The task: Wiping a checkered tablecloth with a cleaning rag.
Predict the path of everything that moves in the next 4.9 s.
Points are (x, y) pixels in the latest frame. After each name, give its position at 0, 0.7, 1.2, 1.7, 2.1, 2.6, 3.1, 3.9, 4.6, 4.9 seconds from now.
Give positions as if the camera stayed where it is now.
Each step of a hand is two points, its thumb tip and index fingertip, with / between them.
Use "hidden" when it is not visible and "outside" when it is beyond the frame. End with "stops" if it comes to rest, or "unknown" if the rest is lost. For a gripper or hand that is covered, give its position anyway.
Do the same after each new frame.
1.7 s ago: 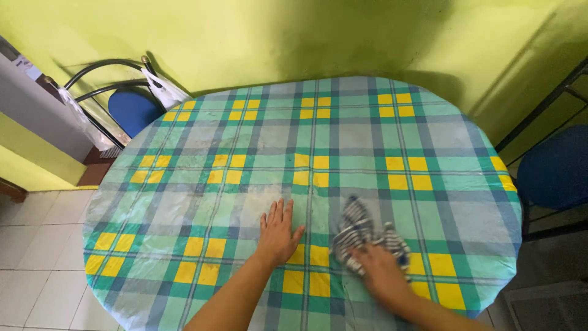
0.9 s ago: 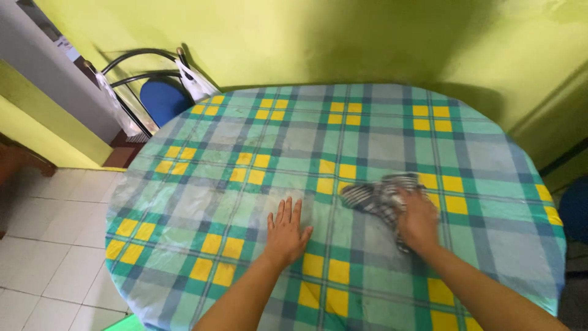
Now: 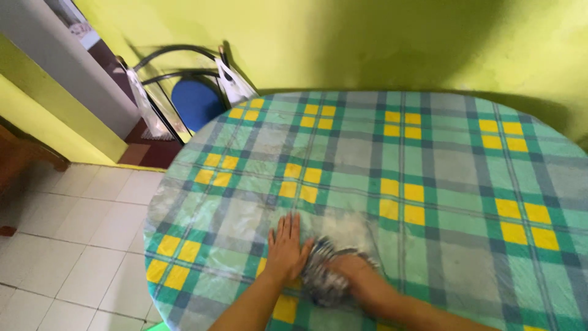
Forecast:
blue and white checkered rag: (333, 271) (329, 224) (314, 236) (342, 192) (402, 187) (318, 201) (429, 179) (318, 183) (466, 179) (448, 182)
left hand: (311, 241)/(295, 214) (299, 260)/(277, 219) (293, 247)/(280, 211) (312, 236)/(288, 198) (311, 239)/(287, 198) (307, 242)/(285, 196) (309, 244)/(286, 196) (307, 218)/(288, 186) (319, 198)/(303, 169) (318, 199)/(302, 171)
right hand: (347, 274)/(330, 259) (328, 242)/(312, 222) (331, 249)/(312, 229) (347, 200)/(339, 182) (402, 193)/(406, 177) (312, 214)/(306, 196) (419, 189)/(420, 172) (321, 200)/(308, 180) (460, 188)/(466, 169) (444, 182)/(450, 171)

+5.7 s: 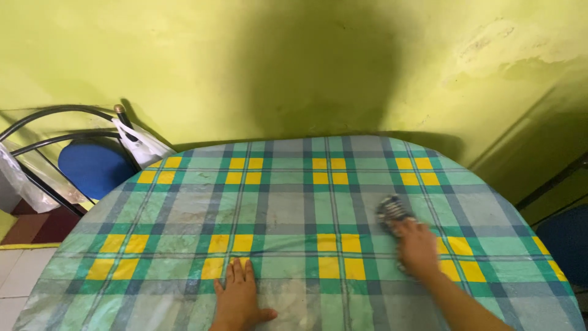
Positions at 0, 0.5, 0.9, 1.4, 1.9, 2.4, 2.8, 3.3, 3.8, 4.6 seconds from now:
blue and white checkered rag: (401, 225) (535, 264) (361, 217) (284, 222) (349, 200) (400, 213) (462, 234) (557, 267) (494, 236) (371, 186)
left hand: (275, 317)/(244, 261) (272, 321)/(243, 261) (279, 288)/(243, 246) (277, 282)/(239, 236) (274, 284)/(238, 235) (310, 261)/(290, 219) (358, 255)/(341, 219) (413, 251)/(398, 217) (409, 250)/(396, 216) (338, 216)/(323, 194)
right hand: (402, 238)/(396, 220) (484, 243)/(483, 224) (359, 226)/(355, 211) (286, 238)/(272, 220) (349, 208)/(343, 193) (396, 219)/(394, 201) (453, 252)/(459, 220) (549, 271)/(553, 249) (490, 240)/(492, 218) (365, 190)/(356, 176)

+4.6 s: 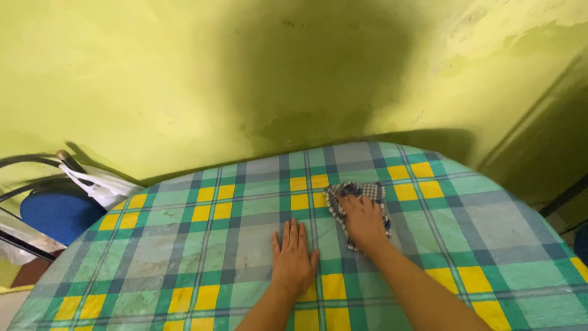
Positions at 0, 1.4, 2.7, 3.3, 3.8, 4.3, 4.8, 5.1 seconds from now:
blue and white checkered rag: (356, 208) outside (387, 307) (541, 322) outside outside outside outside
left hand: (317, 251)/(299, 224) (445, 257)/(425, 221) (353, 318)/(354, 282) (498, 324)/(498, 285) outside outside outside outside
right hand: (350, 213)/(339, 197) outside (370, 330)/(363, 297) outside/(514, 304) outside outside outside outside

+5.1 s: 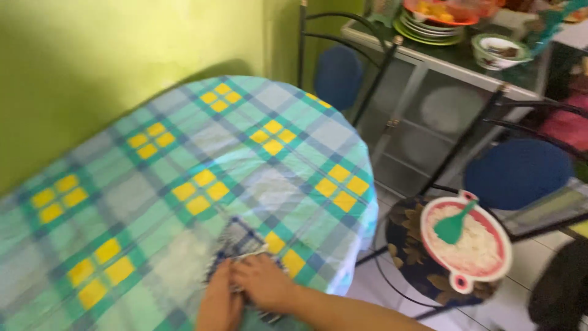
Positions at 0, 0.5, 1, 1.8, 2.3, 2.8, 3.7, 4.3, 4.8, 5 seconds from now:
blue and white checkered rag: (241, 260) (311, 232) (342, 220) (344, 260) (311, 278) outside outside (220, 267) (163, 303) outside
left hand: (236, 291)/(226, 260) (312, 256)/(299, 229) (347, 241)/(331, 214) (351, 280)/(338, 248) (308, 321)/(292, 290) outside outside (204, 297)/(202, 277) outside/(144, 328) outside
right hand: (245, 292)/(234, 276) (321, 256)/(304, 239) (356, 239)/(338, 224) (352, 271)/(334, 252) (314, 312)/(295, 291) outside outside (232, 287)/(207, 266) (178, 323)/(149, 309) outside

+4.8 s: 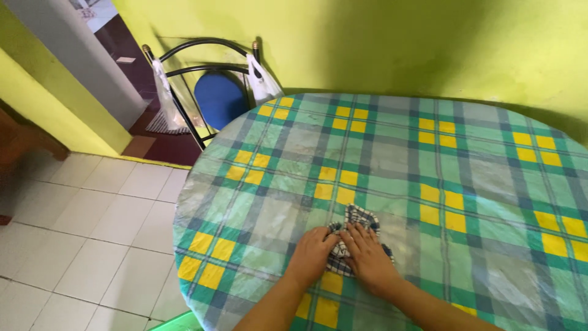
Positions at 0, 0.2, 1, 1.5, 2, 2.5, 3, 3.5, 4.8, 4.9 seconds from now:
blue and white checkered rag: (355, 239) (330, 241) (227, 271) (232, 242) (362, 204) (349, 194) (314, 183) (262, 178) (204, 214) (246, 208)
left hand: (330, 248)/(337, 239) (304, 251)/(312, 242) (202, 302)/(211, 283) (209, 265)/(219, 244) (344, 219)/(354, 210) (328, 207)/(338, 202) (295, 194)/(304, 189) (241, 195)/(250, 186) unknown
right hand: (346, 258)/(343, 231) (324, 262)/(317, 235) (222, 302)/(209, 274) (235, 254)/(224, 243) (370, 227)/(366, 198) (345, 219)/(351, 192) (312, 203)/(315, 178) (261, 198)/(259, 174) (237, 238)/(228, 225) (261, 222)/(251, 207)

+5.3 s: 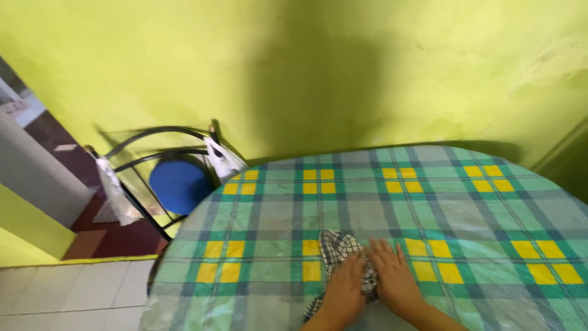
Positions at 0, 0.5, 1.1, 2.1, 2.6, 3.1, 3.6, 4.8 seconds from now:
blue and white checkered rag: (345, 267) (349, 247) (328, 227) (173, 282) (165, 314) outside (325, 215) (266, 200)
left hand: (359, 289)/(364, 264) (372, 256)/(379, 238) (343, 233)/(347, 217) (190, 284)/(185, 261) unknown
right hand: (383, 277)/(365, 247) (382, 283)/(392, 249) (373, 283)/(380, 247) (344, 300)/(345, 264) (315, 312)/(315, 276) (293, 309)/(293, 270) (323, 254)/(340, 213) (283, 211)/(277, 193)

